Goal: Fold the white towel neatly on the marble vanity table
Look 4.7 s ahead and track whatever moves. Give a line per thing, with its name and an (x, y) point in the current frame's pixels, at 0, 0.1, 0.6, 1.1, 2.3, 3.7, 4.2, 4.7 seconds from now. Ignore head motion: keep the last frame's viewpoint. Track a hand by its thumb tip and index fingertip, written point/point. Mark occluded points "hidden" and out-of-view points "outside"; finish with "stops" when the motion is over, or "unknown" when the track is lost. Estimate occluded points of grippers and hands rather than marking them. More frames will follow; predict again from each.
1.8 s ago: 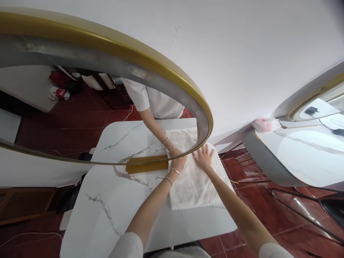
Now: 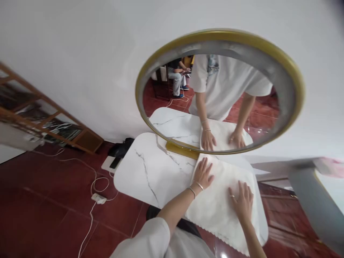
white towel with scalloped edges: (223, 199) (222, 196) (187, 187) (159, 177) (155, 158) (146, 150) (149, 152) (152, 154)
left hand: (214, 177)/(213, 164) (213, 176)/(211, 163) (183, 169)/(182, 157) (156, 160)/(156, 150) (154, 144)/(155, 137) (143, 159)/(146, 150) unknown
right hand: (231, 190)/(239, 181) (228, 185)/(235, 176) (193, 178)/(199, 171) (157, 178)/(162, 169) (158, 142)/(163, 137) unknown

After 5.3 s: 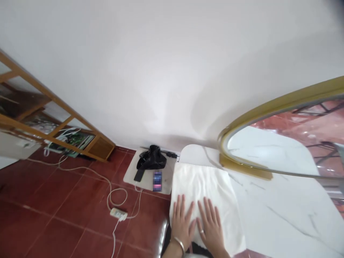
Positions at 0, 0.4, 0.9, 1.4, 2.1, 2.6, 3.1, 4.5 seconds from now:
white towel with scalloped edges: (204, 202) (201, 177) (243, 207) (253, 205) (265, 208) (257, 201) outside outside
left hand: (194, 219)/(194, 202) (190, 182)/(193, 171) (232, 217)/(234, 202) (241, 214)/(243, 199) (255, 223)/(254, 204) (245, 183)/(244, 177) outside outside
right hand: (199, 219)/(199, 203) (197, 183)/(197, 172) (238, 217)/(239, 204) (243, 211)/(243, 198) (261, 214)/(253, 203) (266, 204)/(256, 200) outside outside

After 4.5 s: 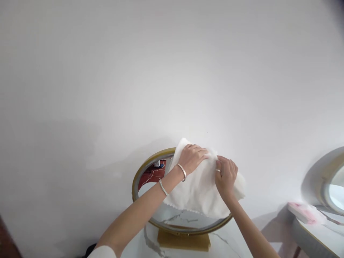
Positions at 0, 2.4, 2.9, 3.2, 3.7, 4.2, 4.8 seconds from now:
white towel with scalloped edges: (200, 181) (177, 197) (187, 192) (229, 200) (206, 254) outside outside
left hand: (209, 156)/(208, 154) (158, 202)/(159, 201) (172, 204)/(172, 204) (202, 200)/(207, 199) (186, 254)/(180, 242) outside outside
right hand: (220, 163)/(216, 159) (175, 196)/(167, 188) (194, 202)/(196, 204) unknown

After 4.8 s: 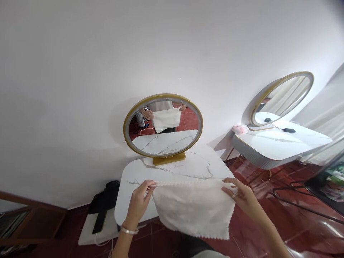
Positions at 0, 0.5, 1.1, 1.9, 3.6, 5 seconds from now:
white towel with scalloped edges: (193, 208) (198, 187) (210, 167) (219, 174) (201, 169) (203, 170)
left hand: (154, 187)/(156, 186) (165, 169)/(169, 169) (180, 153)/(177, 157) (187, 172)/(187, 179) (189, 151)/(188, 153) (202, 182)/(200, 172)
right hand: (223, 188)/(222, 185) (224, 175)/(224, 176) (225, 147)/(226, 149) (247, 166)/(245, 167) (197, 150)/(197, 146) (212, 177)/(210, 170)

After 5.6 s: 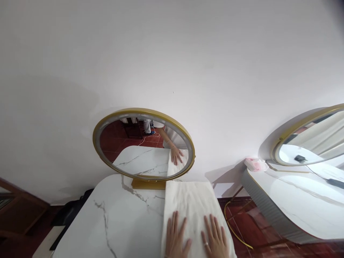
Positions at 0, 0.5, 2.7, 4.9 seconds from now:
white towel with scalloped edges: (193, 221) (191, 210) (114, 210) (106, 230)
left hand: (188, 240)/(186, 220) (182, 214)/(180, 198) (117, 202)/(121, 189) unknown
right hand: (202, 234)/(204, 219) (198, 212)/(203, 199) (118, 212)/(117, 198) (112, 228)/(114, 212)

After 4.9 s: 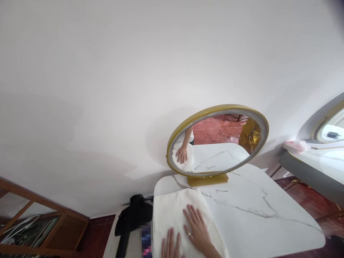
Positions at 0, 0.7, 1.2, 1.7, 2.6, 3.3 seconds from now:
white towel with scalloped edges: (183, 228) (235, 218) (245, 207) (263, 166) (228, 135) (221, 130)
right hand: (186, 225)/(184, 210) (236, 213)/(232, 200) (237, 215)/(230, 200) (262, 169)/(280, 154) (262, 127)/(261, 120) (223, 115)/(221, 103)

